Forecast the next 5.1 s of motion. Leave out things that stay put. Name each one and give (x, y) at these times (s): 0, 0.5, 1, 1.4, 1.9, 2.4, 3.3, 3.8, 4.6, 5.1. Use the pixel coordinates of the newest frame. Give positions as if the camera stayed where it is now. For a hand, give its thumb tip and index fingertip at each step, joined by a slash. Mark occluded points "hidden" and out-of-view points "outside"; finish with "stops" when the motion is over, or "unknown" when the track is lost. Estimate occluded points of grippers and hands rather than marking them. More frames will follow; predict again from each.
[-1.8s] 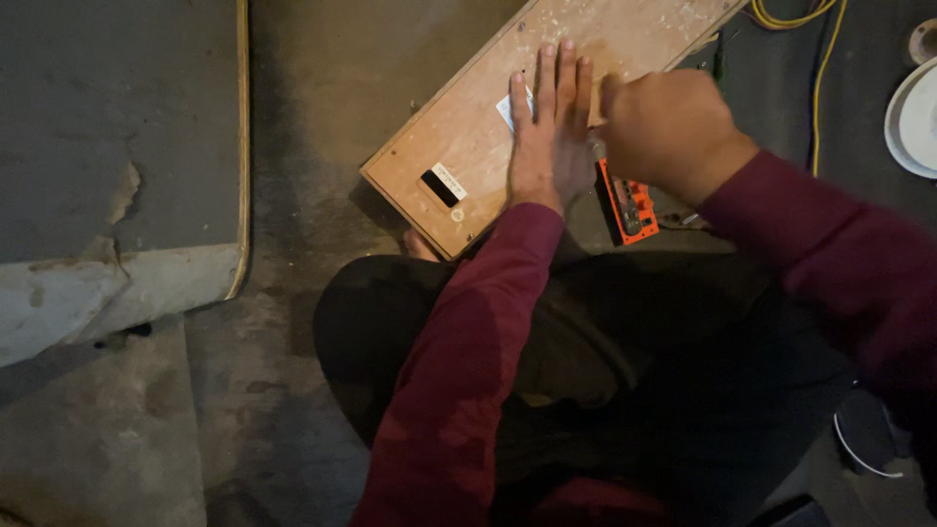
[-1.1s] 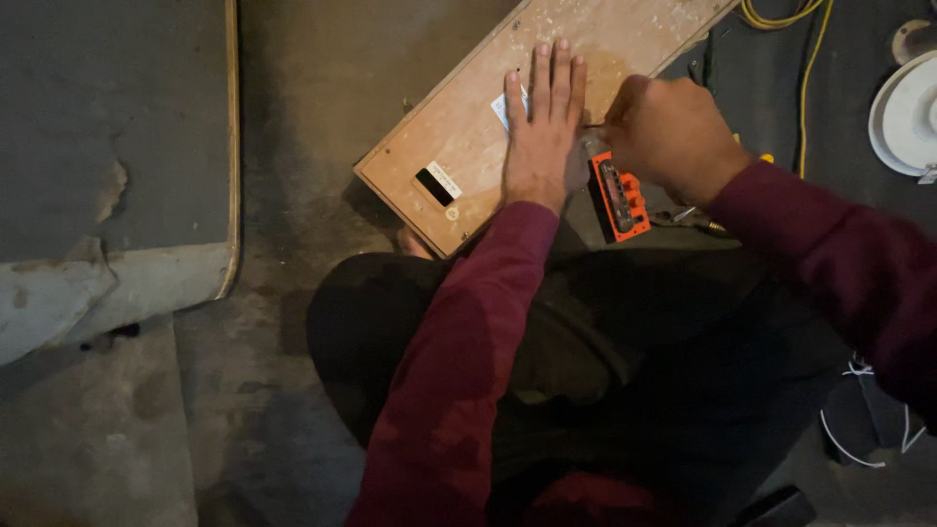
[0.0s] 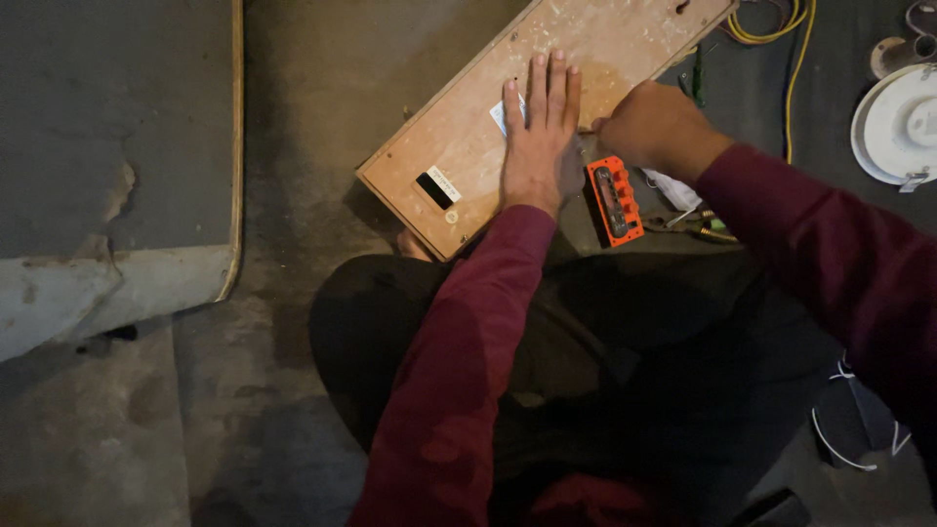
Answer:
left hand: (559, 141)/(572, 61) (565, 141)/(572, 66) (581, 132)/(574, 61) (556, 138)/(572, 64) (567, 139)/(567, 62) (572, 132)/(566, 65) (558, 138)/(573, 56) (551, 146)/(571, 62) (580, 143)/(571, 64) (527, 149)/(574, 66)
right hand: (596, 127)/(622, 140) (610, 138)/(606, 120) (601, 132)/(614, 122) (593, 122)/(632, 140) (616, 146)/(596, 123) (603, 137)/(605, 124) (620, 135)/(605, 124) (626, 144)/(624, 131) (613, 138)/(624, 145) (611, 147)/(609, 129)

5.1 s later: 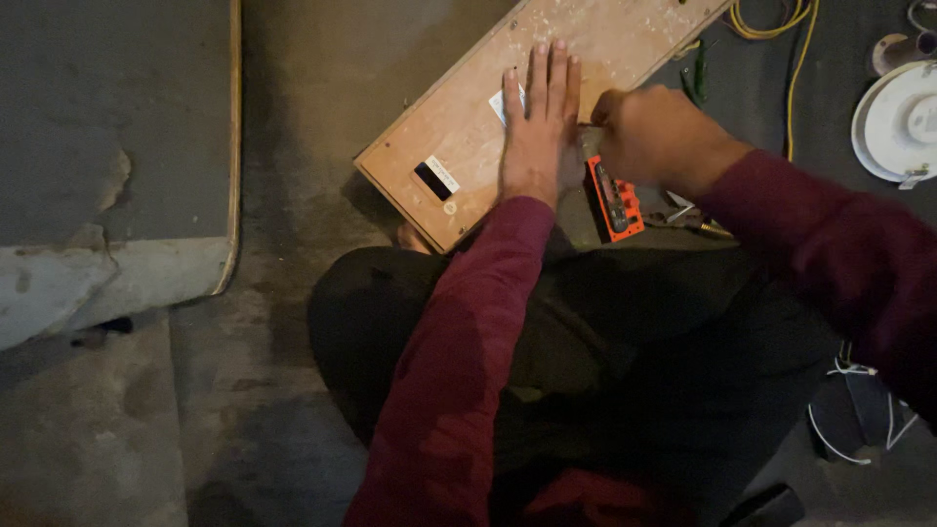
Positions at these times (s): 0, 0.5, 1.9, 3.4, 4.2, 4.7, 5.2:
left hand: (524, 143)/(571, 59) (545, 146)/(572, 56) (570, 137)/(570, 54) (566, 124)/(563, 47) (565, 134)/(565, 58) (549, 138)/(567, 54) (558, 137)/(565, 60)
right hand: (608, 140)/(606, 122) (621, 137)/(624, 128) (619, 132)/(626, 121) (610, 130)/(606, 121) (598, 109)/(632, 116) (630, 127)/(631, 117) (624, 147)/(626, 134)

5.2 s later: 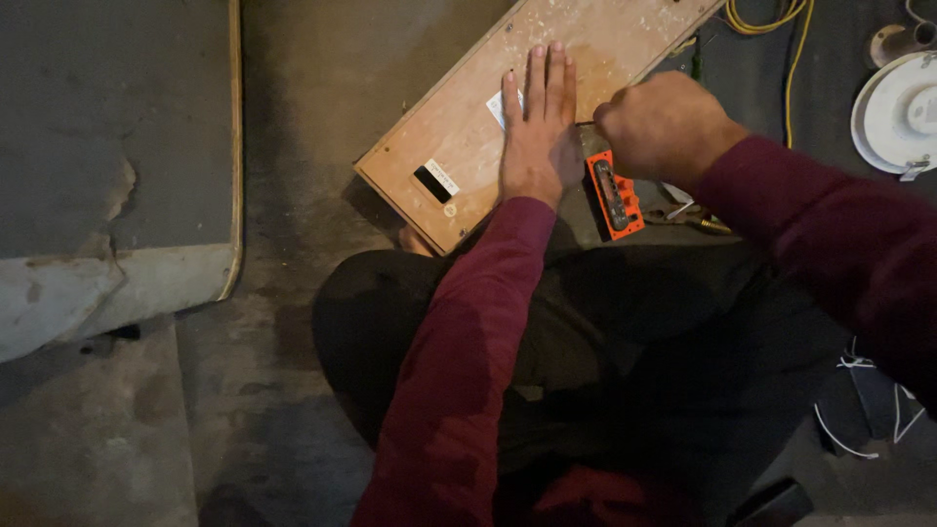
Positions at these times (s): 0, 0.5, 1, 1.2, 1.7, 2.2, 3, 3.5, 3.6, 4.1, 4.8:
left hand: (559, 135)/(565, 58) (539, 129)/(568, 53) (548, 137)/(565, 55) (573, 125)/(565, 52) (582, 114)/(567, 45) (558, 131)/(569, 55) (542, 138)/(570, 52) (566, 127)/(568, 49) (568, 132)/(567, 55) (546, 139)/(570, 52) (537, 136)/(572, 54)
right hand: (625, 145)/(627, 131) (613, 127)/(613, 116) (625, 131)/(628, 119) (619, 147)/(627, 134) (594, 117)/(628, 115) (636, 125)/(620, 103) (620, 145)/(627, 131) (603, 114)/(634, 125) (609, 112)/(640, 127) (625, 125)/(624, 112) (623, 162)/(628, 137)

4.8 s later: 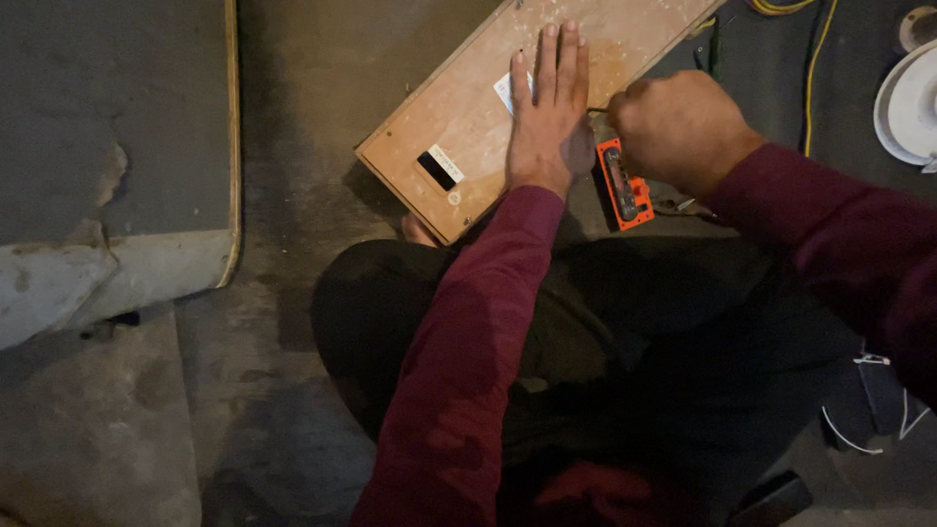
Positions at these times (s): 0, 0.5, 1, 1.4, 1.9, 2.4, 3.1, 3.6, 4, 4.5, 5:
wooden speaker box: (537, 76) (533, 72) (533, 74) (530, 72) (529, 74) (536, 74) (531, 78) (536, 77) (539, 74) (536, 48) (548, 39)
small screwdriver: (609, 110) (603, 104) (608, 104) (603, 106) (594, 107) (610, 105) (599, 110) (596, 110) (615, 114) (643, 125) (632, 146)
left hand: (541, 121)/(579, 35) (575, 112)/(572, 32) (548, 123)/(575, 34) (558, 110)/(571, 29) (591, 113)/(571, 33) (559, 123)/(582, 36) (573, 114)/(575, 37) (577, 115)/(576, 40) (565, 108)/(579, 28) (593, 91)/(590, 77) (535, 59)/(518, 6)
right hand: (629, 148)/(635, 122) (607, 97)/(634, 111) (640, 105)/(647, 99) (626, 120)/(633, 108) (586, 122)/(625, 122) (648, 115)/(632, 98) (624, 127)/(634, 120) (597, 105)/(641, 97) (618, 112)/(618, 127) (645, 130)/(638, 137) (622, 153)/(623, 139)

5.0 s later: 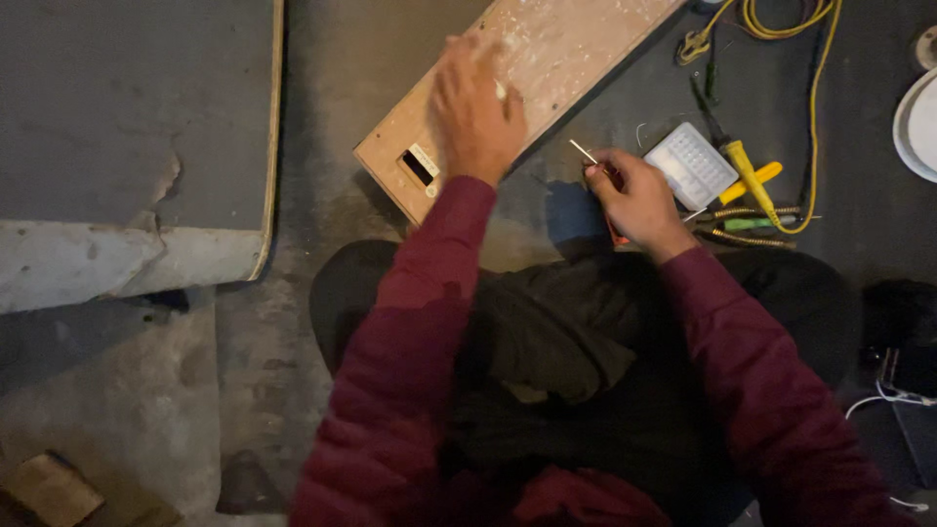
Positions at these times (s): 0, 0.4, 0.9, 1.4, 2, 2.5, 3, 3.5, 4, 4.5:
wooden speaker box: (520, 73) (523, 73) (532, 87) (536, 95) (556, 107) (567, 108) (566, 107) (563, 108) stops
small screwdriver: (602, 167) (593, 169) (585, 165) (604, 140) (608, 137) (611, 138) (610, 136) (603, 132) (593, 128) (594, 120)
left hand: (509, 90)/(492, 47) (443, 87)/(417, 64) (468, 77)/(427, 55) (486, 80)/(451, 74) (549, 95)/(488, 46) (550, 130)/(500, 66) (553, 136)/(511, 68) (556, 130)/(506, 60) (557, 146)/(548, 60) (543, 169)/(560, 61)
right hand: (590, 172)/(595, 161) (586, 170)/(586, 159) (583, 172)/(581, 151) (600, 151)/(608, 135) (611, 150)/(615, 128) (611, 154)/(613, 132) (610, 145)/(614, 126) (603, 141)/(605, 122) (592, 139)/(594, 123) (594, 124)/(599, 120)

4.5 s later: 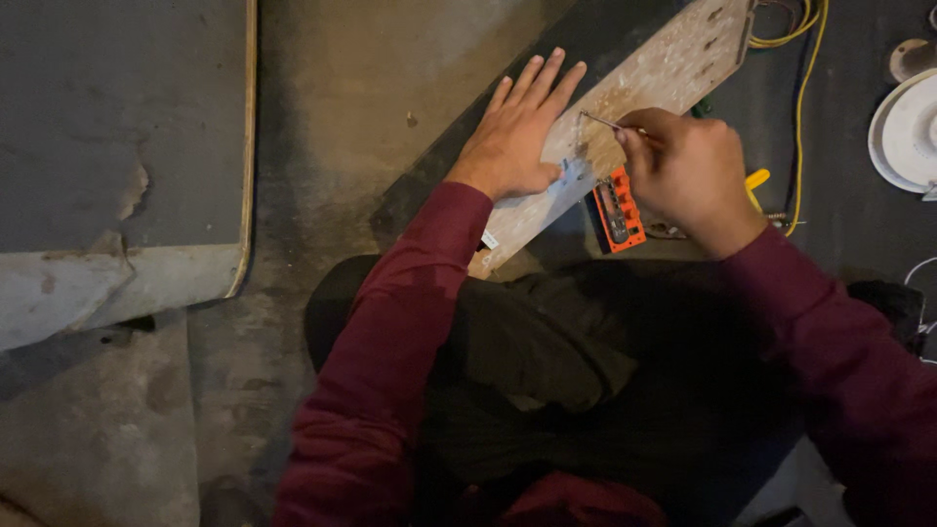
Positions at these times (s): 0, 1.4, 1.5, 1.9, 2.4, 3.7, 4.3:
right hand: (625, 136)/(628, 131) (624, 151)/(631, 134) (629, 143)/(632, 131) (624, 125)/(626, 136) (636, 149)/(634, 127) (624, 158)/(637, 135) (636, 125)/(624, 140)

